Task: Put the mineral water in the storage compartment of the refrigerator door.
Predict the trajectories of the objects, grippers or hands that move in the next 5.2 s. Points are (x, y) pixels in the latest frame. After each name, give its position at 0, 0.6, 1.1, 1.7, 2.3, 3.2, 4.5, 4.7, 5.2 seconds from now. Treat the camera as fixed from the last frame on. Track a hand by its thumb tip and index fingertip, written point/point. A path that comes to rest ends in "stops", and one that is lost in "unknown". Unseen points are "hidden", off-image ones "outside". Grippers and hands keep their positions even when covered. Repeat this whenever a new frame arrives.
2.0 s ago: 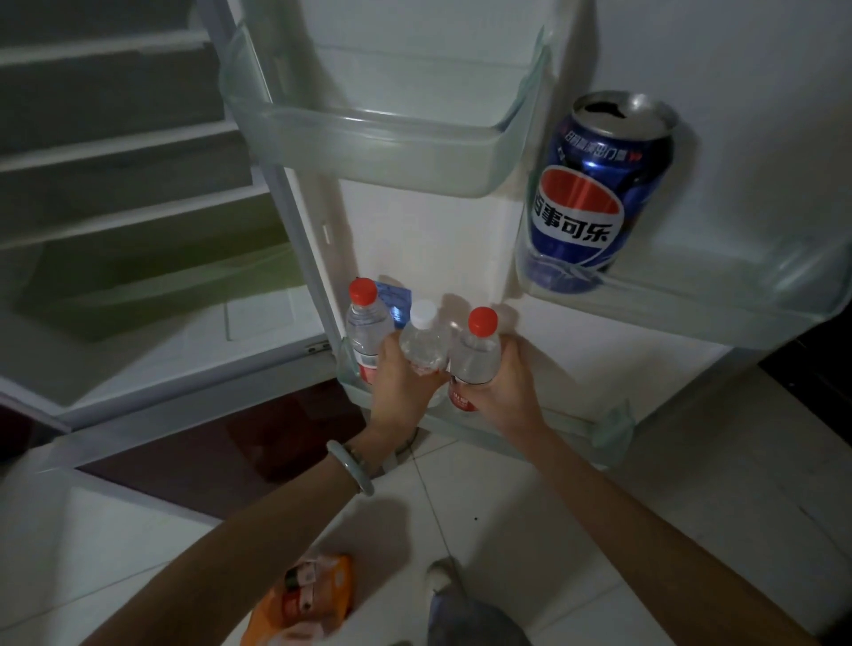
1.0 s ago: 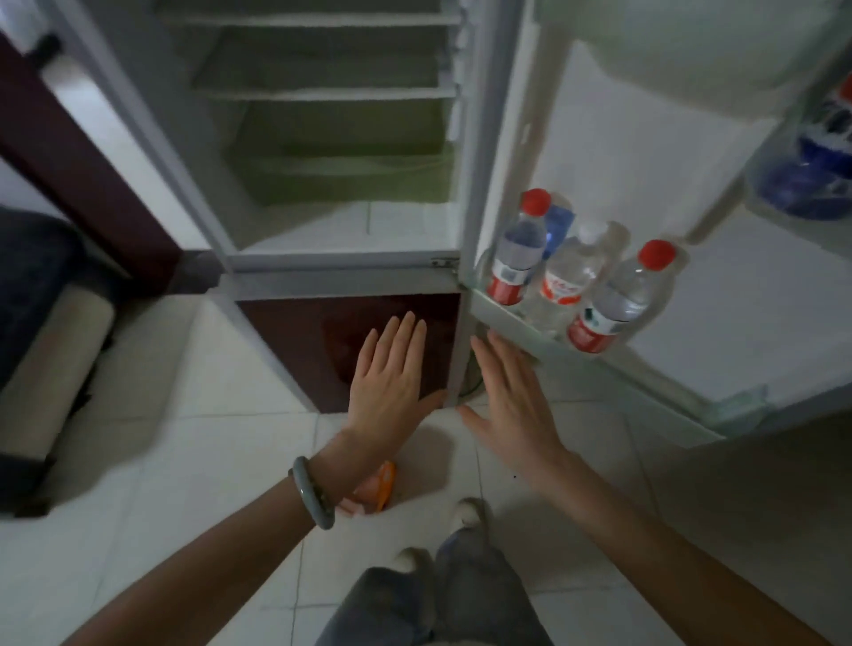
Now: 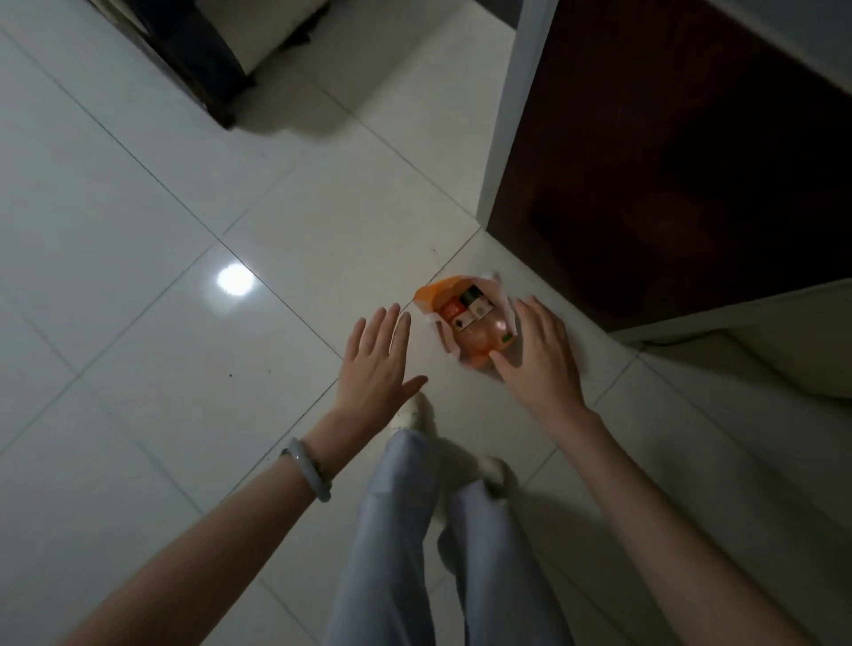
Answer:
red-capped water bottle: (467, 329) (467, 329) (467, 329) (467, 329) (464, 322) (469, 307) (525, 318) (539, 317) (533, 316)
left hand: (429, 374)/(403, 309) (437, 330)/(450, 294) (460, 338)/(474, 309) (459, 328)/(484, 320) (453, 330)/(478, 320) (464, 314)/(456, 278) (472, 327)/(492, 304) (483, 320)/(502, 308) (469, 320)/(487, 310)
right hand: (492, 353)/(516, 300) (471, 305)/(481, 275) (481, 309)/(490, 280) (491, 320)/(494, 291) (497, 322)/(501, 293) (481, 320)/(490, 283) (511, 321)/(536, 294) (523, 318)/(548, 295) (520, 319)/(544, 293)

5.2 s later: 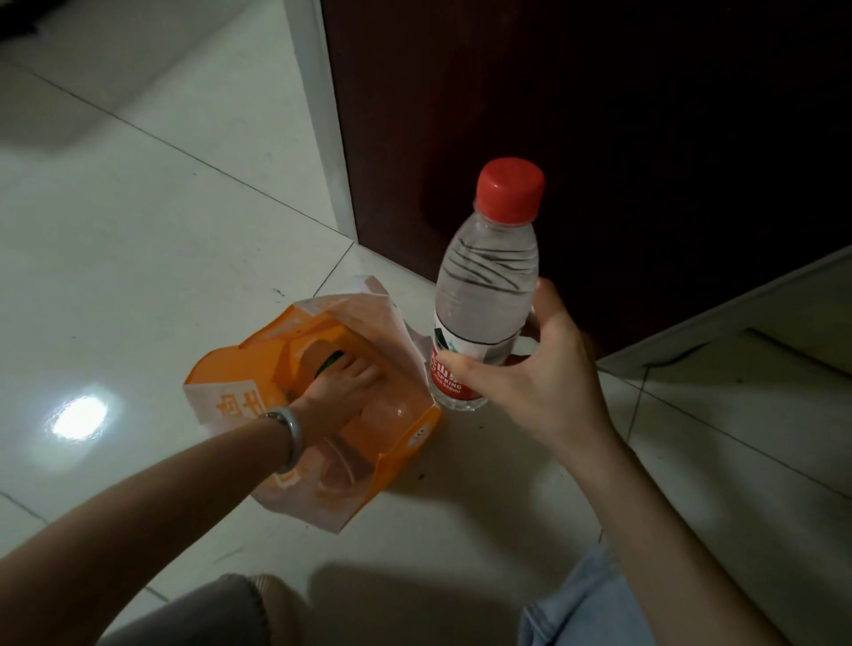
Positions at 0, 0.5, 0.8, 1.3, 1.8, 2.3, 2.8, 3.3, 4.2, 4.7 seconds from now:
green-capped water bottle: (366, 393) (350, 412) (338, 369) hidden hidden hidden hidden hidden hidden hidden
left hand: (356, 397)/(385, 370) (342, 415)/(357, 389) (323, 405)/(324, 329) unknown

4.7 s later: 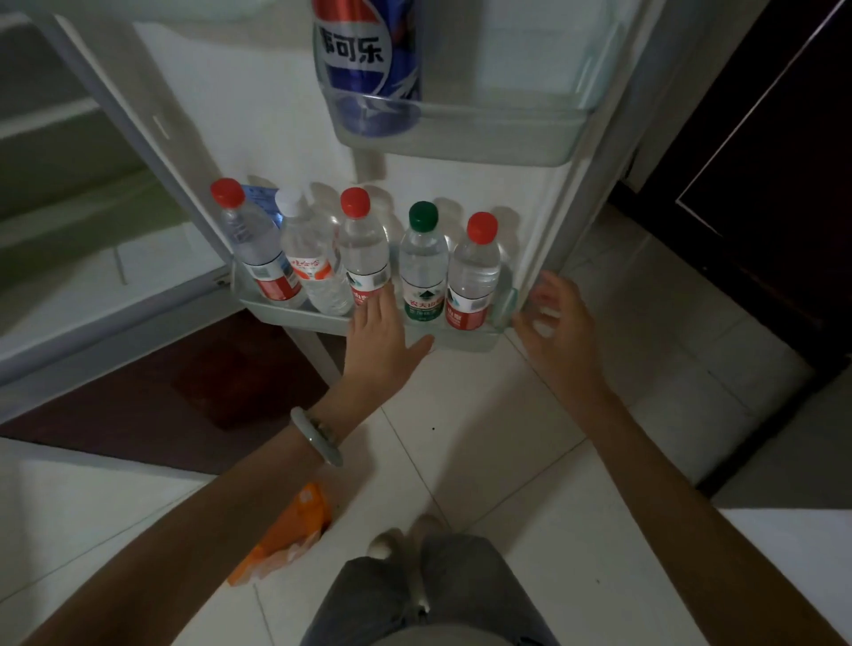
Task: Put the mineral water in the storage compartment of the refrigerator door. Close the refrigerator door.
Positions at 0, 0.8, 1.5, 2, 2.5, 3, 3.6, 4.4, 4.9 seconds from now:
dark red refrigerator door: (379, 153) (388, 124) (396, 145) (355, 261) (193, 345) outside outside outside outside
left hand: (431, 337)/(392, 281) (454, 364)/(428, 300) (439, 435)/(417, 363) (362, 628)/(321, 560) outside outside outside outside outside
right hand: (510, 313)/(534, 275) (566, 231)/(636, 177) (543, 299)/(601, 233) (487, 503)/(533, 413) (396, 645)/(315, 599) outside outside outside outside

